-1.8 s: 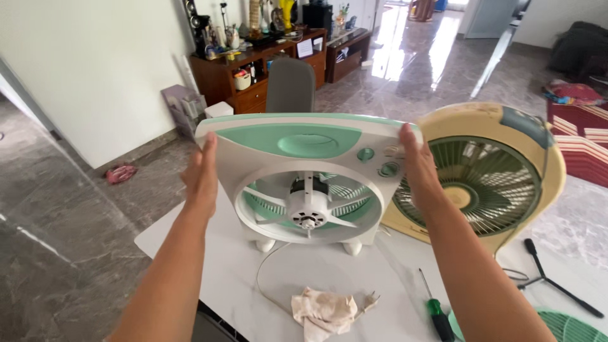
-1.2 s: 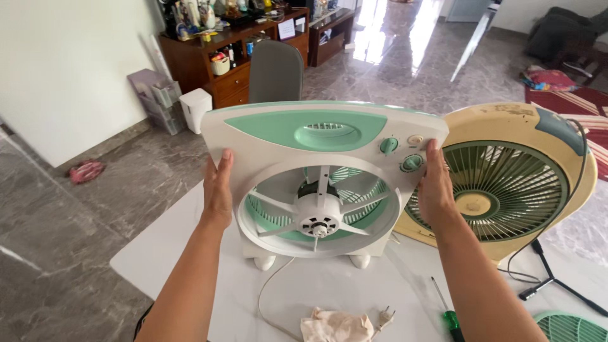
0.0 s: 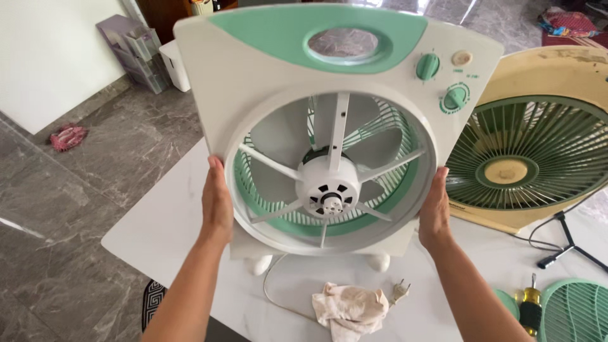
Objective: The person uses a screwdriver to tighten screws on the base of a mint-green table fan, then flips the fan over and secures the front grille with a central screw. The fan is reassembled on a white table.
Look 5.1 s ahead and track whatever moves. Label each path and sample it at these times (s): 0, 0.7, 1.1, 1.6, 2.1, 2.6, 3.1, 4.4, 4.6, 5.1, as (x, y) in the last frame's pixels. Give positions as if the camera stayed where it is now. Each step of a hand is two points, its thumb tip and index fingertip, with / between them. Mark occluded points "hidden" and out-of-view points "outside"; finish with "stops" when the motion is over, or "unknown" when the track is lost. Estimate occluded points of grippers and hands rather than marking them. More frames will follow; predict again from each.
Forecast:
white and mint-green box fan: (331, 157) (343, 264) (352, 277) (350, 278) (359, 277) (349, 274) stops
round mint-green fan grille: (578, 314) (578, 314) (578, 314) (578, 314) (578, 314) (578, 314) (551, 338) (591, 264) (488, 245) (357, 265)
left hand: (212, 160)/(222, 155) (234, 231)/(242, 247) (254, 240)/(251, 265) (258, 244)/(255, 270) (294, 233)/(274, 224) (539, 302)/(527, 281) (528, 324)/(514, 302) (555, 242)/(555, 244) (420, 248)/(436, 240) (276, 280)/(277, 271)
right hand: (445, 172)/(425, 164) (437, 232)/(430, 249) (438, 247)/(432, 260) (430, 244)/(428, 262) (433, 242)/(436, 251) (554, 307)/(550, 304) outside outside (602, 218)/(583, 211) (425, 225)/(424, 211)

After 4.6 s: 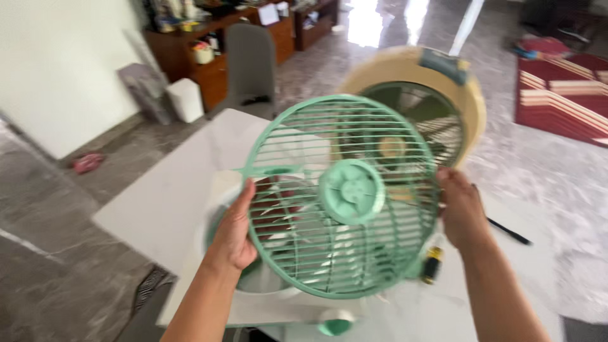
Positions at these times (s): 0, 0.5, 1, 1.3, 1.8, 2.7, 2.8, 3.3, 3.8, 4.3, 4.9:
white and mint-green box fan: (266, 249) (266, 249) (266, 249) (266, 249) (266, 249) (266, 249) (266, 249) (266, 249) (266, 249) (266, 249) (278, 246)
round mint-green fan grille: (342, 197) (266, 228) (258, 232) (260, 232) (262, 231) (267, 236) (267, 235) (261, 233) (263, 232) (266, 233) (277, 243)
left hand: (249, 179)/(279, 183) (191, 230)/(199, 228) (197, 231)/(203, 230) (203, 231)/(211, 229) (214, 234)/(208, 244) (223, 229)/(214, 218) (223, 231)/(214, 220) (258, 231)/(260, 208) (262, 230)/(261, 216) (254, 209)/(248, 193) (222, 208)/(218, 227)
right hand: (442, 177)/(434, 175) (329, 199)/(332, 190) (257, 238)/(266, 194) (254, 238)/(266, 201) (261, 238)/(266, 207) (260, 240)/(269, 211) (261, 239)/(269, 212) (262, 241)/(274, 206) (271, 240)/(269, 210) (292, 209)/(298, 194) (323, 206)/(350, 211)

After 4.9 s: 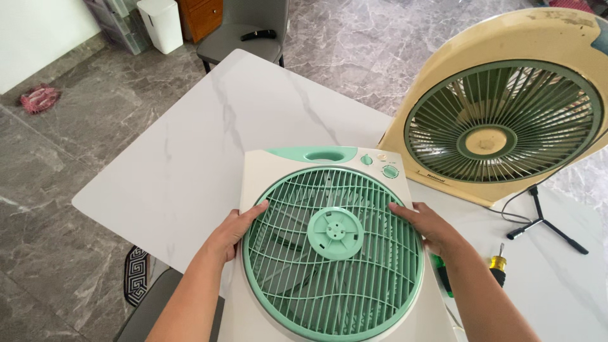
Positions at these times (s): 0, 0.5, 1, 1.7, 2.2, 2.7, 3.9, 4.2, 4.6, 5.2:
round mint-green fan grille: (333, 250) (332, 249) (332, 245) (332, 241) (332, 240) (331, 234) (327, 250) stops
small metal screw: hidden hidden hidden hidden hidden hidden hidden hidden (457, 272) (406, 251)
left hand: (265, 205)/(249, 219) (346, 249)/(337, 203) (337, 245)/(332, 221) (336, 243)/(337, 223) (333, 244)/(338, 222) (333, 242)/(338, 220) (438, 266)/(441, 251) (469, 282)/(467, 274) (474, 277)/(473, 271) (429, 248)/(431, 239)
right hand: (392, 207)/(410, 208) (356, 233)/(353, 210) (353, 236)/(345, 221) (353, 238)/(345, 219) (352, 239)/(345, 220) (352, 238)/(348, 220) (473, 259)/(473, 255) (471, 277)/(468, 275) (461, 276)/(460, 274) (466, 258)/(468, 258)

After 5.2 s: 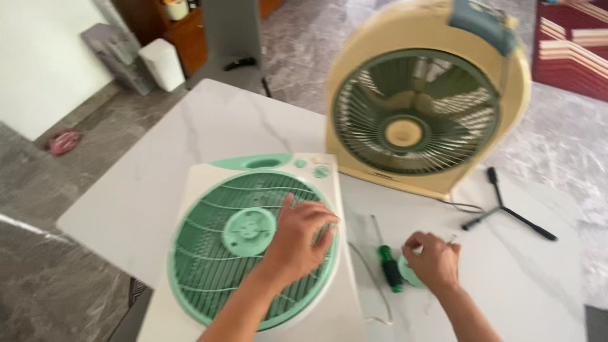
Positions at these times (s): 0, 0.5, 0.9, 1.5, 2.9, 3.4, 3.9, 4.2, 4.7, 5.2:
green and black screwdriver: (389, 263) hidden hidden hidden (380, 252) (370, 196) (262, 172) (253, 172) (246, 173) (204, 178)
small metal screw: (339, 243) (266, 219) (261, 216) (261, 218) hidden hidden hidden (262, 217) (262, 216) (256, 217)
left hand: (331, 233)/(335, 225) (258, 240)/(257, 214) (258, 237)/(255, 220) (261, 237)/(257, 219) (365, 248)/(368, 235) (262, 218)/(263, 201) (257, 226)/(259, 216) stops
right hand: (404, 248)/(407, 248) (267, 221)/(269, 216) (262, 219)/(260, 216) (262, 220)/(260, 219) (380, 268)/(390, 250) (380, 201)/(382, 193) (277, 164)/(293, 146) (271, 167)/(285, 146) (265, 171)/(279, 150) (228, 184)/(231, 154)

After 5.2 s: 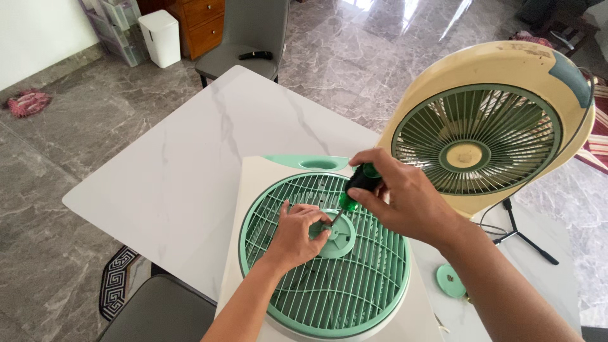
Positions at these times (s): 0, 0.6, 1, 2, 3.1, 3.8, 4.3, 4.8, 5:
green and black screwdriver: (355, 190) (351, 189) (346, 192) (355, 194) (354, 193) (358, 189) (395, 174) (540, 238) (555, 269)
left hand: (327, 234)/(327, 224) (345, 223)/(342, 210) (341, 216)/(341, 211) (336, 244)/(333, 209) (338, 245)/(332, 212) (338, 246)/(331, 214) (336, 247)/(332, 211) (433, 258)/(428, 255) (444, 278)/(445, 277)
right hand: (351, 195)/(357, 164) (343, 174)/(365, 162) (350, 183)/(342, 161) (361, 188)/(343, 155) (344, 187)/(355, 160) (342, 180)/(370, 165) (390, 154)/(420, 141) (554, 224)/(569, 222) (567, 256)/(582, 256)

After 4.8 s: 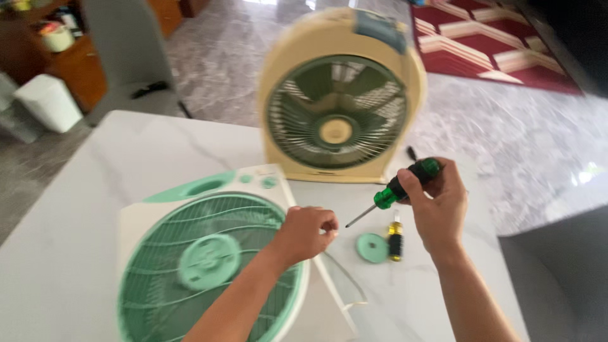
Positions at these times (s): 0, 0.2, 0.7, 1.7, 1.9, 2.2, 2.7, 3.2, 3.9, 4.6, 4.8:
green and black screwdriver: (397, 189) (431, 209) (436, 219) (421, 198) (369, 199) (285, 209) (266, 212) (260, 211) (220, 218) stops
small metal screw: hidden hidden (366, 250) (278, 252) (258, 253) (214, 253) (228, 252) (228, 252) (209, 261) stops
left hand: (334, 235)/(330, 233) (365, 246)/(366, 245) (359, 253)/(364, 251) (324, 223)/(325, 217) (260, 234)/(258, 228) (211, 256)/(208, 245) (225, 251)/(221, 236) (228, 255)/(225, 244) (226, 261)/(214, 229) stops
right hand: (402, 173)/(416, 167) (436, 195)/(450, 190) (438, 211)/(450, 203) (436, 189)/(447, 179) (384, 185)/(396, 171) (291, 195)/(305, 179) (270, 196)/(284, 182) (265, 198)/(279, 182) (218, 210)/(228, 187) (209, 215)/(219, 189) (212, 216)/(222, 189)

